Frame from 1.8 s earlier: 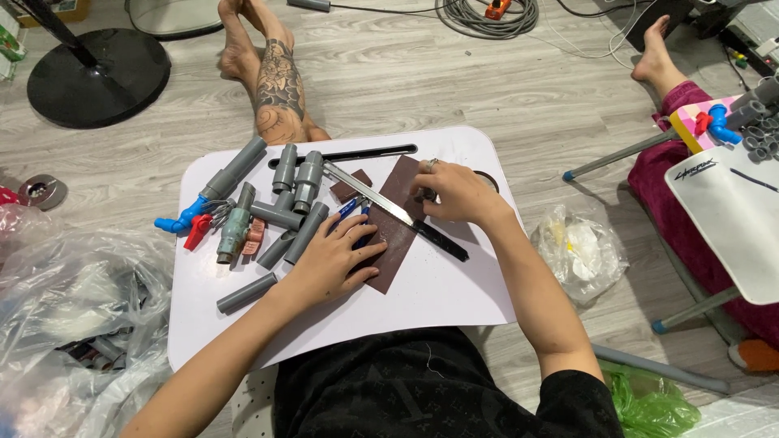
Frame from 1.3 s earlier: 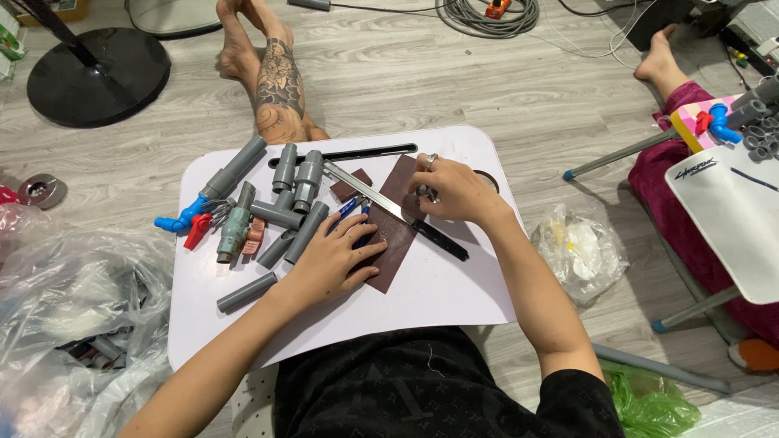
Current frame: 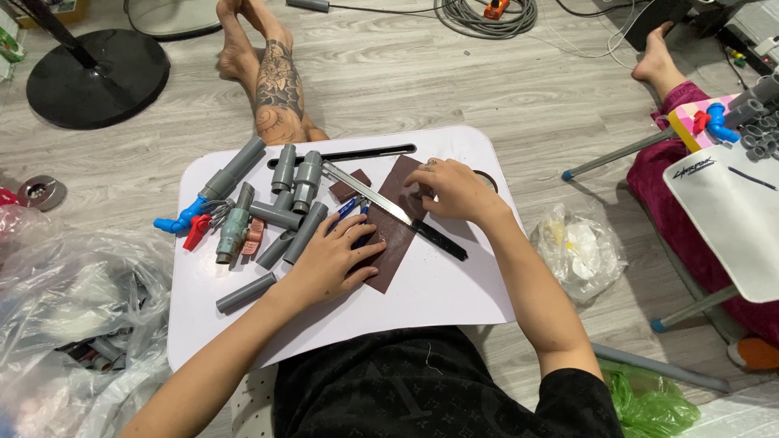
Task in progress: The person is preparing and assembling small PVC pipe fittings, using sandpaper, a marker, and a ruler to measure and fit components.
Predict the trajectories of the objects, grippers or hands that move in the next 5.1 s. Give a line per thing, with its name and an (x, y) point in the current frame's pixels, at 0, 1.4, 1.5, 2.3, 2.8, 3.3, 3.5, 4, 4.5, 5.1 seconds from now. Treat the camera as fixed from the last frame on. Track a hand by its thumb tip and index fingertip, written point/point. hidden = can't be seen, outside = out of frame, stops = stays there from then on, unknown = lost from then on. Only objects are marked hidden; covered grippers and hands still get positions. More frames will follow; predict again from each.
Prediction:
small gray PVC ring: (426, 192) (420, 193) (422, 192) (433, 185) (446, 186) (414, 174) (413, 175) (421, 188) (424, 189) (428, 190)
right hand: (427, 200)/(411, 185) (421, 202)/(403, 184) (423, 200)/(407, 183) (428, 190)/(418, 183) (447, 197)/(443, 183) (436, 186)/(428, 174) (426, 186)/(419, 179) (414, 198)/(413, 189) (421, 198)/(415, 190) (423, 200)/(421, 192)

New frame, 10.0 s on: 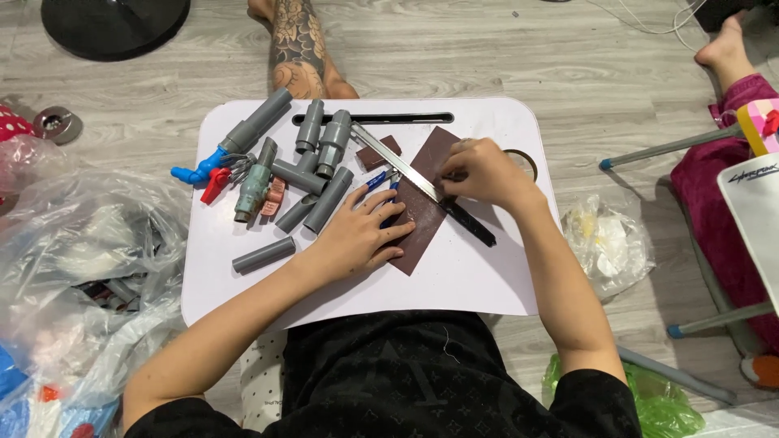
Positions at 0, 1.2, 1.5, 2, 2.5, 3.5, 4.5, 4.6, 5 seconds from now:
blue-handled cutting pliers: (385, 181) (385, 181) (385, 181) (390, 191) (400, 193) (400, 193) (399, 194) (398, 193) (398, 188)
left hand: (403, 252)/(412, 228) (394, 217)/(415, 206) (399, 225)/(419, 211) (393, 224)/(409, 205) (387, 227)/(393, 221) (394, 224)/(378, 191) (386, 218)/(384, 190) (384, 215)/(383, 192) (386, 204)/(379, 190)
right hand: (446, 184)/(451, 172) (454, 175)/(456, 166) (462, 176)/(460, 170) (456, 177)/(455, 169) stops

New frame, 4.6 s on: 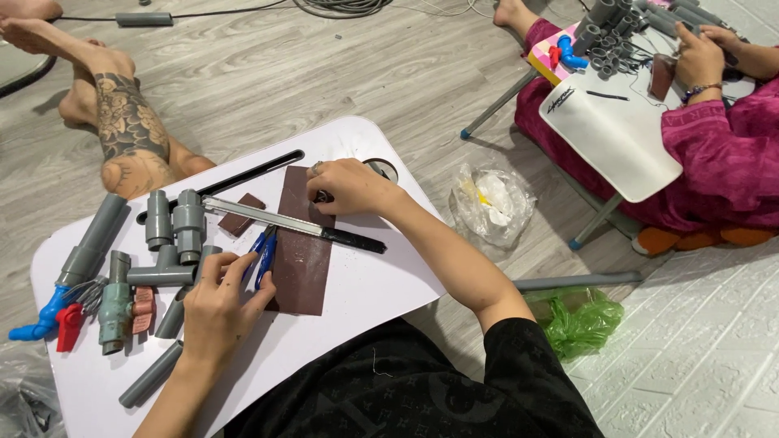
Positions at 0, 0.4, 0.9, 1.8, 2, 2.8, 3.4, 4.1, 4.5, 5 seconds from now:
small gray PVC ring: (323, 197) (324, 197) (322, 199) (319, 197) (323, 197) (325, 197) (324, 198) (308, 205) stops
blue-handled cutting pliers: (263, 249) (258, 246) (234, 257) (257, 240) (258, 241) (259, 237) (259, 241) (255, 247) (251, 252) (258, 258)
left hand: (263, 274)/(249, 254) (257, 265)/(240, 255) (240, 264)/(223, 263) (263, 259)/(249, 253) (264, 264)/(244, 252) (272, 271)/(256, 258) (274, 275)/(252, 258) (272, 271)/(246, 254) (266, 274)/(244, 250) (264, 279)/(242, 250)

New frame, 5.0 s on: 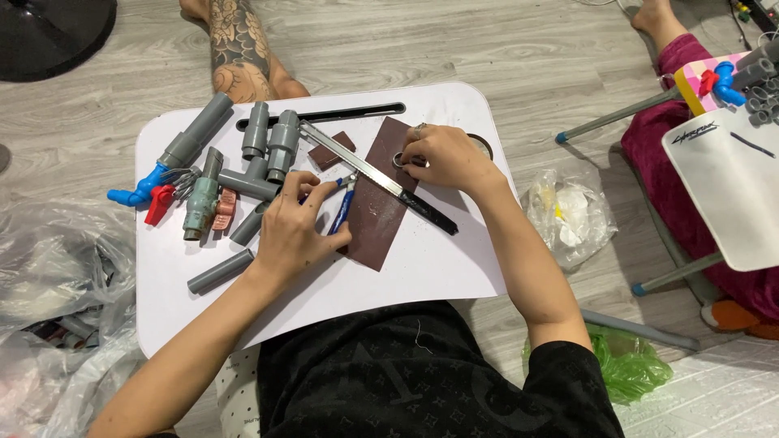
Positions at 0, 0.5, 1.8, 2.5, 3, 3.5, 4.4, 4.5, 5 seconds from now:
small gray PVC ring: (400, 159) (404, 157) (413, 145) (404, 159) (410, 162) (412, 164) (411, 165) (414, 157) (414, 165)
blue-handled cutting pliers: (340, 197) (334, 187) (333, 179) stops
left hand: (341, 219)/(331, 185) (356, 216)/(343, 193) (365, 236)/(364, 212) stops
right hand: (409, 170)/(406, 162) (409, 166)/(408, 160) (406, 156)/(408, 144) (408, 170)/(398, 159) (405, 173)/(404, 158) (405, 174)/(409, 159) (406, 175)/(410, 162) stops

